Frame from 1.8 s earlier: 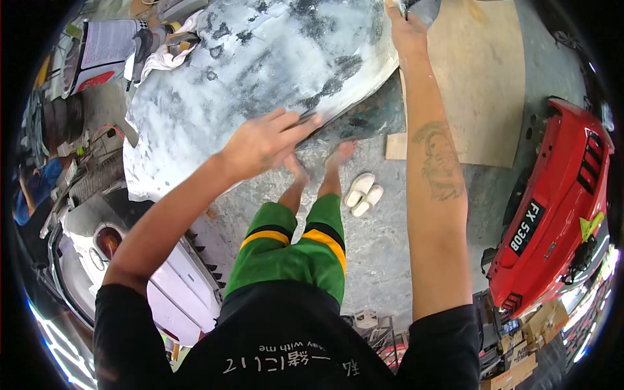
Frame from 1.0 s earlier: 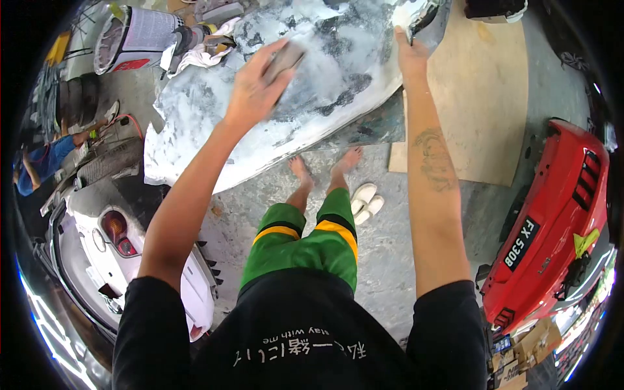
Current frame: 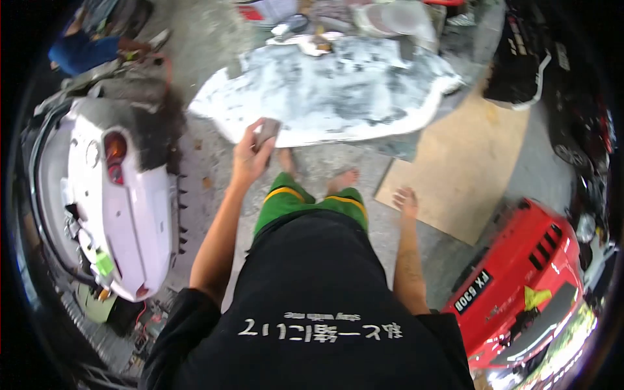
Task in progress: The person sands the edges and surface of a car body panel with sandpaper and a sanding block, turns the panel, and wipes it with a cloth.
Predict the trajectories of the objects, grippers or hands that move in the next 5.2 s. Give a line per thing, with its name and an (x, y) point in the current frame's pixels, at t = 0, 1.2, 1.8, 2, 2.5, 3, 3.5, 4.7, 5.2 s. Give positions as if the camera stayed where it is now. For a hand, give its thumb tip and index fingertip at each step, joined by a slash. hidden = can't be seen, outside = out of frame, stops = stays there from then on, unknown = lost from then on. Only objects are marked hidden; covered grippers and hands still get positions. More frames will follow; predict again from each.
grey and white patchy car body panel: (324, 93) (327, 111) (322, 129) (323, 134) (331, 164) (352, 156) (369, 153) (388, 148) (425, 163)
sanding block with sandpaper: (266, 135) (221, 61) (261, 10) hidden hidden hidden (271, 21) stops
white cloth: (304, 43) (304, 43) (304, 43) (312, 24) (311, 8) stops
left hand: (270, 138)/(262, 119) (220, 59)/(222, 43) (263, 9)/outside (297, 17)/(305, 4) outside (295, 14)/outside (337, 131)/(367, 139) (421, 132)/(417, 130) (417, 142)/(427, 136)
right hand: (408, 184)/(400, 184) (333, 149)/(335, 147) (318, 160)/(321, 157) (322, 161)/(324, 159) (330, 204)/(331, 200) (364, 206)/(363, 199) (426, 211)/(417, 206) (309, 229)/(303, 225) (386, 253)/(378, 240)

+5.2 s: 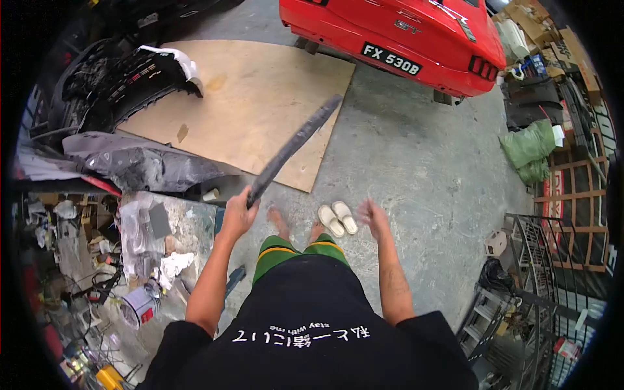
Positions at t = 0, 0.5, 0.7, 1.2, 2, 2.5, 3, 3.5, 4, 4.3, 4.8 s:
grey and white patchy car body panel: (292, 148) (270, 233) (263, 242) (400, 207) (281, 221) (237, 267) (261, 268) (240, 255) stops
sanding block with sandpaper: (182, 289) (182, 289) (194, 284) (225, 270) (209, 314) (220, 344) (238, 337) (232, 327) (253, 294) (291, 257) (335, 247)
left hand: (259, 201)/(252, 191) (236, 294)/(249, 282) (231, 315)/(238, 295) (226, 295)/(211, 286) (213, 331)/(197, 329) (222, 360)/(209, 359) (237, 356)/(222, 355) (234, 350)/(218, 347) (259, 322)/(242, 313) (292, 288)/(280, 270) (356, 273)/(361, 258)
right hand: (370, 195)/(361, 200) (345, 194)/(340, 189) (341, 214)/(338, 204) (474, 219)/(472, 201) (346, 213)/(343, 203) (274, 258)/(271, 251) (306, 255)/(299, 248) (281, 254)/(279, 247) (318, 263)/(318, 257) (365, 275)/(362, 270) (385, 267)/(374, 250)

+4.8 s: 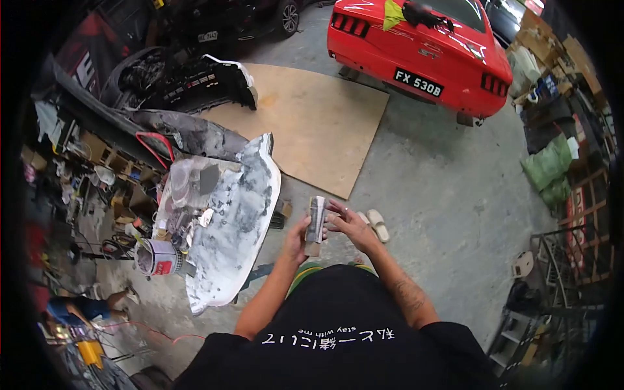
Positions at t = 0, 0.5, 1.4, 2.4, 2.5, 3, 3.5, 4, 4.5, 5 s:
sanding block with sandpaper: (315, 224) (337, 220) (354, 220) (342, 223) (327, 220) (242, 218) (239, 218) (235, 219) (232, 219) (226, 208)
left hand: (307, 217)/(318, 210) (330, 212)/(328, 201) (351, 212)/(351, 198) (348, 220)/(338, 197) (333, 217)/(323, 196) (244, 211)/(236, 199) (237, 210)/(229, 200) (234, 234)/(228, 227) (232, 212)/(226, 201) (229, 207)/(222, 197)
right hand: (334, 212)/(330, 202) (346, 209)/(352, 195) (369, 206)/(367, 206) (354, 207)/(349, 207) (342, 206)/(335, 206) (314, 137)/(318, 132) (94, 120)/(102, 111) (88, 130)/(96, 121) (342, 260)/(342, 262) (359, 237)/(358, 247)

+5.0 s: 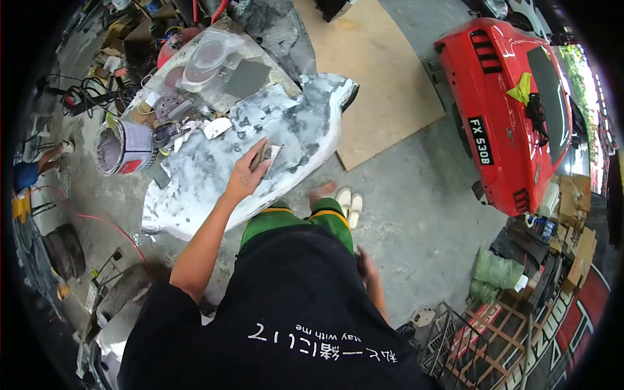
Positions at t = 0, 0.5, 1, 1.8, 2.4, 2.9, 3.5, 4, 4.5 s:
grey and white patchy car body panel: (252, 156) (252, 156) (257, 144) (258, 142) stops
sanding block with sandpaper: (263, 158) (272, 163) (276, 156) (298, 162) (303, 157) (319, 141) (307, 138) (308, 147) (313, 148)
left hand: (270, 160)/(266, 137) (279, 166)/(270, 147) (279, 154)/(270, 137) (297, 170)/(311, 150) (303, 164)/(315, 145) (313, 152)/(325, 133) (310, 142)/(309, 123) (311, 153)/(318, 135) (313, 152)/(317, 132)
right hand: (357, 246)/(347, 250) (352, 108)/(342, 116) (324, 89)/(319, 95) (316, 101)/(322, 98) (315, 103)/(321, 100) (313, 105)/(320, 101) (314, 100)/(320, 99) stops

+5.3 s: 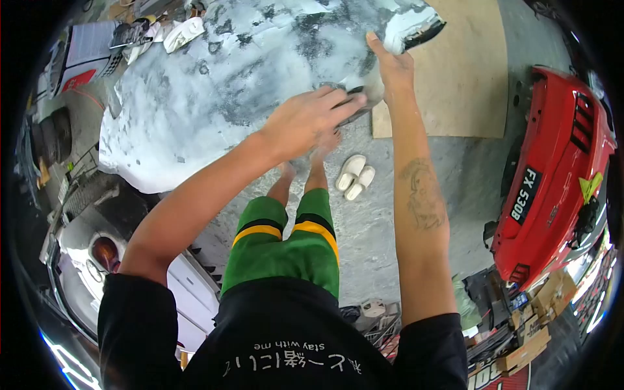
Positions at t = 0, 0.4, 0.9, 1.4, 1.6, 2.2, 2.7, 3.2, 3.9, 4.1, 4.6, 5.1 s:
grey and white patchy car body panel: (249, 83) (250, 82) (249, 84) (254, 81) (254, 82) (255, 84) (258, 75) (258, 75) (255, 75) (253, 73) (257, 74) (252, 74)
sanding block with sandpaper: (343, 105) (311, 123) (354, 102) (335, 109) (348, 106) (342, 67) (367, 85) (352, 100) (360, 80) (359, 80) (326, 117) (352, 103)
left hand: (332, 125)/(367, 96) (305, 133)/(339, 112) (332, 117)/(363, 99) (325, 121)/(355, 103) (335, 113)/(366, 93) (345, 75)/(370, 52) (354, 95)/(386, 80) (339, 112)/(374, 95) (356, 87)/(384, 72) (351, 90)/(376, 73) (319, 126)/(353, 105) (342, 113)/(376, 98)
right hand: (368, 34)/(374, 40) (367, 32)/(376, 40) (364, 34)/(373, 41) (366, 33)/(377, 43) (368, 33)/(376, 43) (376, 30)/(384, 40) (382, 26)/(386, 37) stops

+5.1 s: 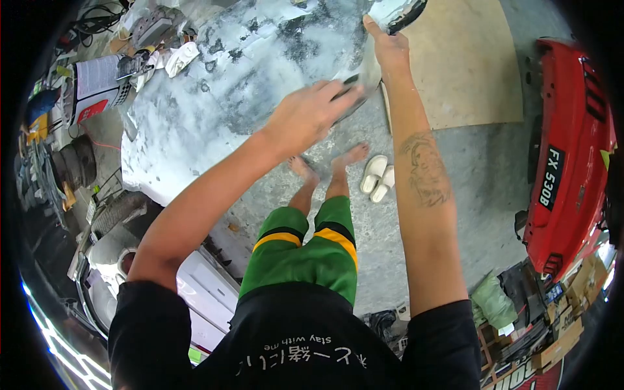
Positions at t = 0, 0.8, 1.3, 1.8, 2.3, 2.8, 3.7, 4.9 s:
grey and white patchy car body panel: (250, 86) (250, 89) (251, 86) (251, 88) (245, 92) (249, 94) (243, 97) (256, 90)
sanding block with sandpaper: (341, 97) (297, 125) (322, 108) (252, 153) (297, 128) (257, 152) (304, 125) (306, 121)
left hand: (334, 108)/(364, 88) (294, 136)/(321, 113) (306, 127)/(338, 99) (252, 163)/(276, 140) (284, 145)/(311, 121) (249, 168)/(269, 149) (285, 146)/(315, 122) (303, 135)/(327, 110)
right hand: (363, 16)/(374, 29) (363, 18)/(376, 28) (363, 16)/(374, 30) (365, 19)/(380, 32) (365, 17)/(379, 25) (373, 25)/(387, 34) (372, 23)/(380, 32) (363, 17)/(372, 26)

